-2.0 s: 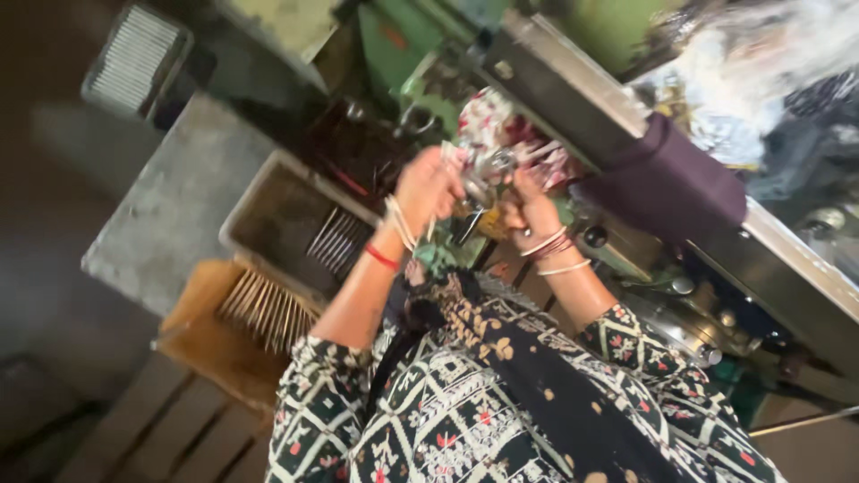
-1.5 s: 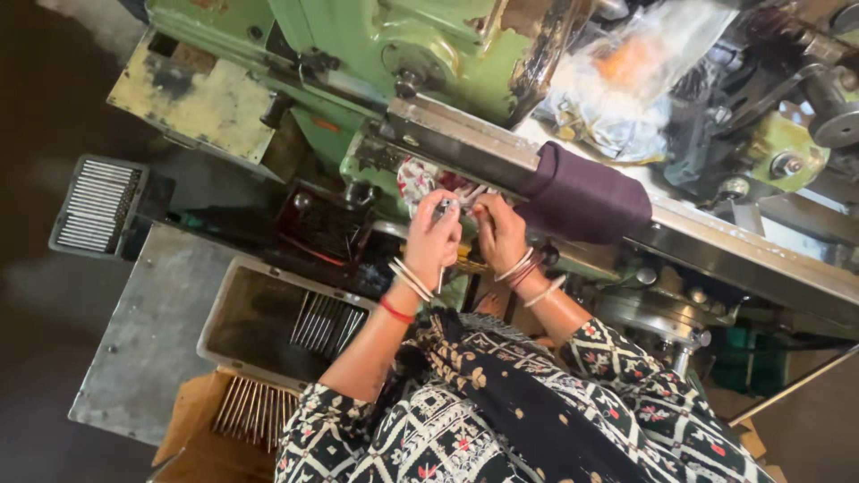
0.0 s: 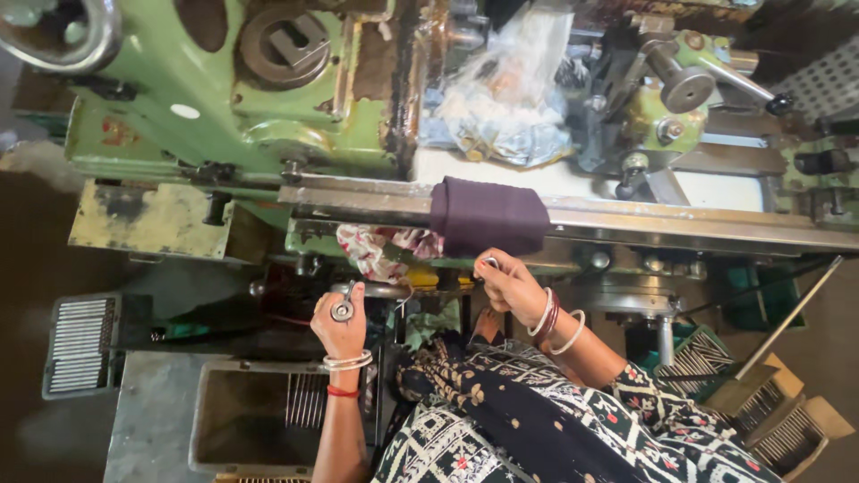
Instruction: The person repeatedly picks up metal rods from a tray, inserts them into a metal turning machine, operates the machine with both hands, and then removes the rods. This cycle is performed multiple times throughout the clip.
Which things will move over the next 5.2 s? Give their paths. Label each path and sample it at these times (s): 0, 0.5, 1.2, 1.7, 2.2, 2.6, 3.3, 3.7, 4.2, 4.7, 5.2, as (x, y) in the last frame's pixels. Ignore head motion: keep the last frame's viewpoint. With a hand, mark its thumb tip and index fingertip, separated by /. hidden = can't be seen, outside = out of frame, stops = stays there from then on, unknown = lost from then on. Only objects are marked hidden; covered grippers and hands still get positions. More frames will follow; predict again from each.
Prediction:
steel rod: (342, 313) (409, 270) (524, 65) (526, 71) (516, 68) (518, 65) (520, 65) (520, 63) (510, 72) (500, 82) (509, 59)
steel rod: hidden (524, 56) (524, 56) (524, 56) (524, 56) (524, 56) (524, 56) (524, 56) (510, 60) (502, 66) (500, 81)
metal drive dog clamp: (342, 309) (409, 269) outside (494, 47) (483, 47) (485, 44) (488, 42) (493, 40) (485, 45) (477, 50) (470, 55)
tailstock lever with black knob: (738, 83) (738, 83) (738, 83) (720, 80) (709, 81) (716, 79) (715, 77) (713, 76) (700, 89) (711, 78) (699, 90)
small metal wrench: (489, 264) (603, 224) (835, 70) hidden hidden hidden hidden hidden hidden hidden hidden
left hand: (359, 285)/(346, 310) (442, 242)/(421, 259) outside/(542, 12) (517, 22)/(517, 39) (505, 27)/(498, 46) (506, 24)/(504, 42) (506, 21)/(508, 36) (513, 17)/(516, 23) (501, 8)/(501, 13) (483, 26)/(492, 34) (478, 21)/(489, 26)
right hand: (481, 264)/(480, 275) (598, 228)/(591, 234) (852, 62)/(838, 60) (752, 99)/(751, 96) (749, 101)/(748, 96) (753, 102)/(752, 94) (754, 97)/(755, 92) (753, 98)/(752, 95) (731, 108)/(736, 121) (749, 95)/(748, 99) (728, 115)/(735, 124)

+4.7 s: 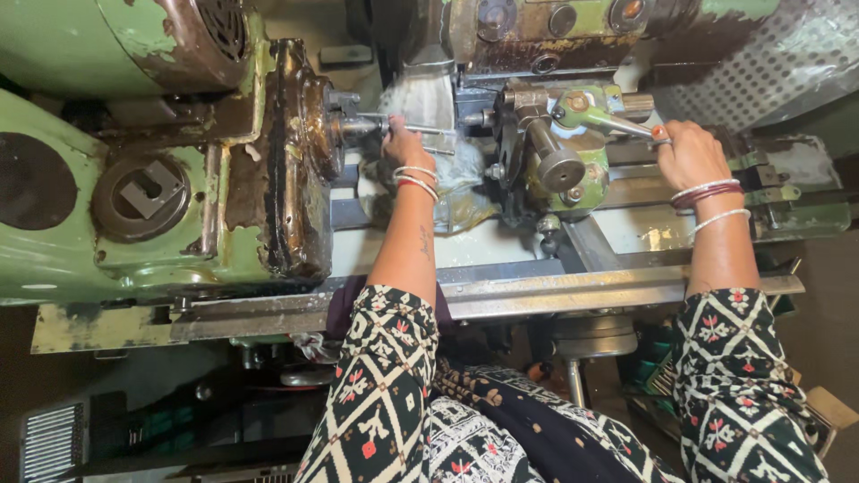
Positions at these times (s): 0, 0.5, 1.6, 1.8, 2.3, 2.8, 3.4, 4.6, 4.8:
steel rod: (419, 148) (425, 124) (409, 128) stops
steel rod: (421, 129) (423, 144) (220, 294) (153, 344) (188, 423) outside (240, 478) hidden hidden
metal drive dog clamp: (390, 121) (385, 126) (364, 133) (364, 133) hidden hidden hidden hidden hidden
metal drive dog clamp: (385, 125) hidden (361, 170) (103, 333) (283, 400) (274, 446) (237, 458) (242, 438) (274, 406)
tailstock lever with black knob: (621, 123) (609, 140) (621, 138) (621, 138) hidden hidden hidden hidden hidden
left hand: (383, 106)/(397, 108) (378, 100)/(393, 100) (379, 184)/(348, 166) (110, 347)/(112, 333) (294, 395)/(273, 391) (277, 453)/(251, 452) (250, 452)/(232, 452) (234, 442)/(237, 435) (251, 445)/(257, 433)
right hand: (660, 138)/(662, 140) (641, 164)/(651, 170) (649, 306)/(651, 307) (532, 339)/(542, 335) (325, 360)/(326, 368) (289, 428)/(301, 439) (298, 401)/(301, 416) (270, 412)/(270, 421) (286, 370)/(289, 374)

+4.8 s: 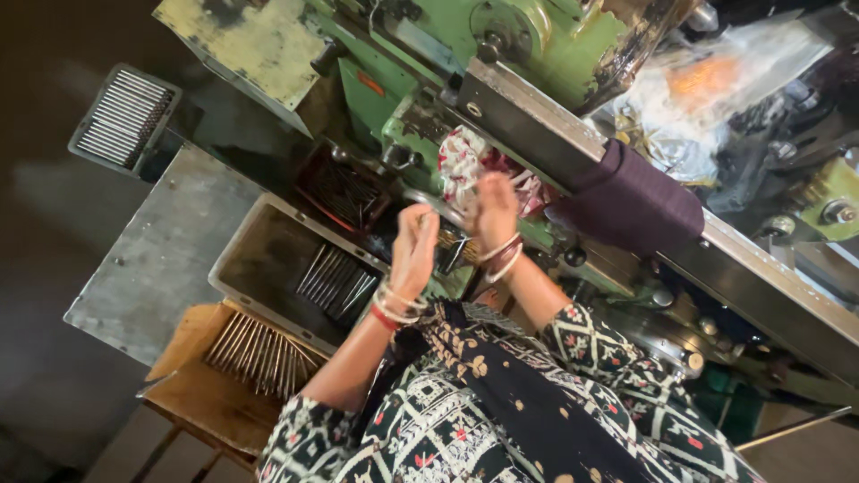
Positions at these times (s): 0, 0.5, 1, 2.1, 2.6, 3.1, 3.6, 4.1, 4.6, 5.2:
steel rod: hidden hidden hidden (258, 274) (461, 252) (481, 259) (504, 267) (615, 212) (741, 80) (744, 71)
metal drive dog clamp: (458, 203) (520, 193) (511, 198) (482, 210) (481, 207) (483, 238) (547, 247) (629, 259) (741, 23) (734, 28)
left hand: (429, 218)/(429, 214) (318, 280)/(314, 276) (302, 361)/(294, 357) (234, 255)/(242, 271) (480, 221)/(482, 195) (498, 259)/(495, 252) (561, 307)/(539, 308) (654, 254)/(613, 231) (754, 16)/(747, 34) (738, 25)/(723, 38)
right hand: (488, 182)/(485, 188) (531, 205)/(529, 211) (523, 208)/(519, 217) (499, 215)/(495, 226) (492, 218)/(483, 229) (499, 236)/(496, 254) (534, 319)/(530, 336) (652, 281)/(643, 290) outside outside

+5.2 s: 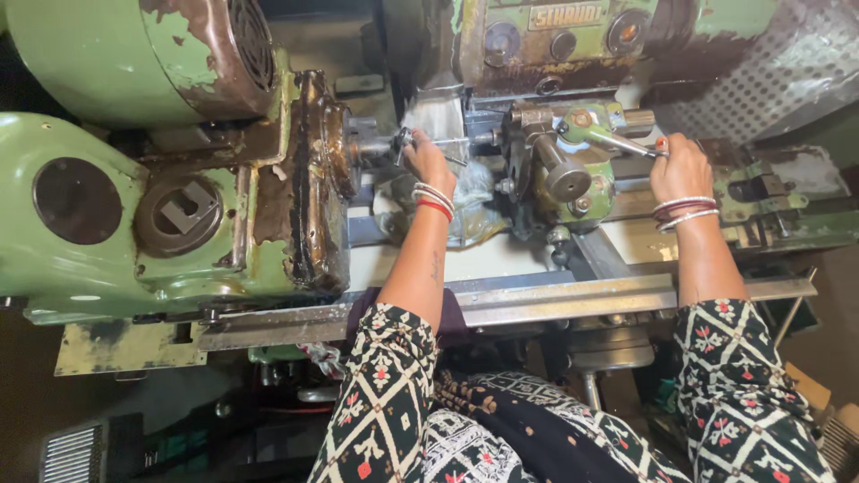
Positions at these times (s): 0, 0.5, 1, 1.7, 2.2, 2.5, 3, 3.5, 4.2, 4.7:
steel rod: (446, 141) (446, 141) (439, 146) (437, 166) (437, 161) (437, 165) hidden hidden hidden outside
metal drive dog clamp: hidden hidden (399, 138) hidden hidden hidden hidden (492, 146) (318, 406) (311, 448)
left hand: (412, 125)/(418, 130) (411, 124)/(413, 124) (407, 117)/(412, 118) (403, 132)/(409, 133) (401, 126)/(408, 124) (399, 125)/(410, 124) (413, 128)/(426, 134) (483, 155)/(483, 155) (329, 401)/(310, 397) (301, 454)/(274, 450)
right hand: (663, 143)/(667, 148) (663, 145)/(665, 151) (653, 172)/(661, 175) (668, 152)/(668, 145) (669, 145)/(673, 144) (650, 169)/(661, 178) (779, 218)/(781, 179) (662, 298)/(663, 288) (389, 364)/(392, 375) (322, 420)/(326, 432)

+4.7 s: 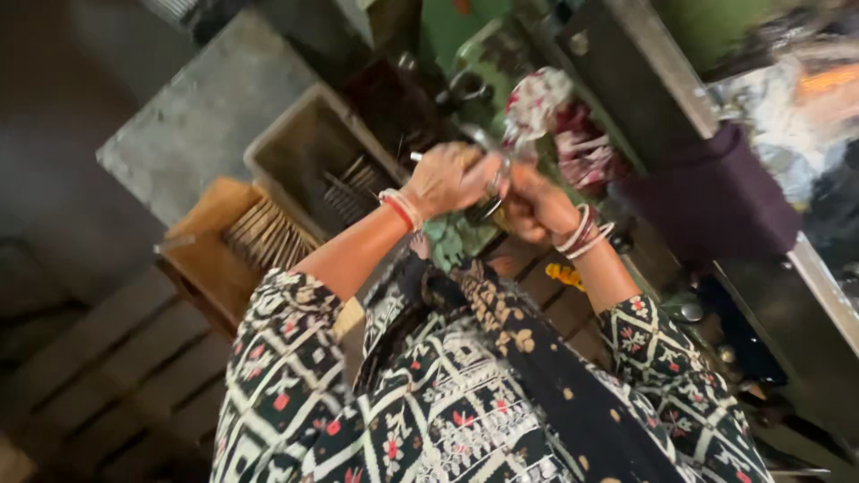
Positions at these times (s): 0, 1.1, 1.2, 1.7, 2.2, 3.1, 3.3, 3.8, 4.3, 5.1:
steel rod: hidden hidden hidden hidden hidden (413, 150) (445, 163) (506, 191) (508, 186) (512, 178)
metal drive dog clamp: (499, 178) (626, 223) (625, 220) (604, 182) (569, 172) (547, 153) (536, 145) (535, 148) (544, 154) (555, 201)
small metal wrench: hidden (603, 274) (601, 275) hidden hidden (556, 216) (547, 208) hidden hidden (566, 206)
left hand: (505, 175)/(498, 148) (369, 192)/(369, 187) (383, 212)/(387, 208) (311, 268)/(305, 262) (317, 264)/(304, 256) (385, 150)/(386, 128) (450, 114)/(458, 108) (538, 163)/(547, 132) (552, 166)/(551, 142) (572, 200)/(544, 190)
right hand: (517, 170)/(510, 181) (648, 230)/(639, 236) (647, 228)/(639, 232) (618, 190)/(612, 196) (584, 175)/(583, 182) (561, 167)/(551, 178) (557, 157)/(543, 170) (548, 164)/(538, 169) (559, 155)/(551, 168) (579, 199)/(562, 213)

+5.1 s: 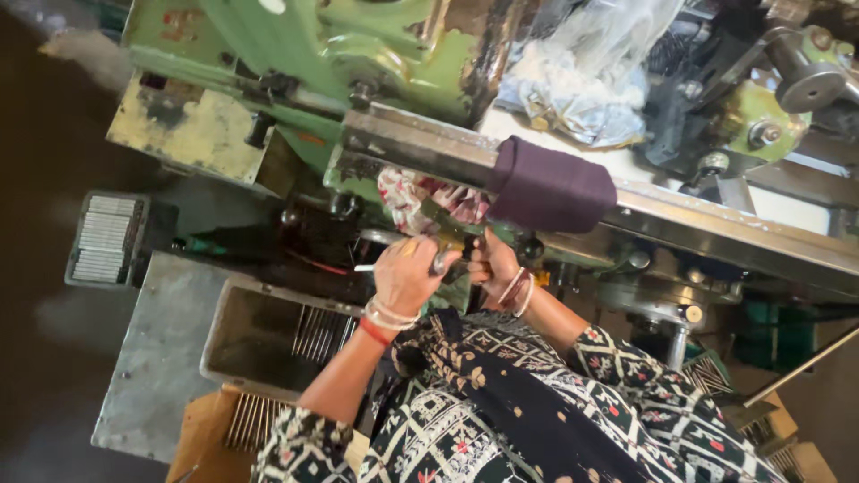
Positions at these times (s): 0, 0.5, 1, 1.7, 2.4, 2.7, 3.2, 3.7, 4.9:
steel rod: hidden (631, 21) (631, 21) (631, 21) (631, 21) (631, 21) (631, 21) (617, 41) (604, 49)
steel rod: (396, 266) (416, 250) (515, 154) (623, 49) (611, 40) (610, 41) (605, 50) (600, 60) (610, 28)
metal drive dog clamp: (442, 260) (417, 247) outside (598, 14) (592, 6) (589, 6) (595, 1) hidden (569, 13)
metal drive dog clamp: hidden outside hidden hidden hidden hidden hidden (570, 23) hidden
tailstock lever with black knob: hidden outside outside (820, 95) (824, 93) stops
small metal wrench: (475, 241) (563, 242) outside hidden hidden hidden hidden hidden hidden
left hand: (453, 251)/(427, 257) (439, 226)/(416, 246) outside/(604, 0) outside/(607, 14) outside/(607, 7) outside/(606, 6) outside/(613, 3) outside/(596, 8) outside
right hand: (481, 229)/(476, 249) (559, 248)/(553, 253) outside (855, 135)/(856, 124) outside outside (855, 133)/(856, 126) outside (842, 144)/outside

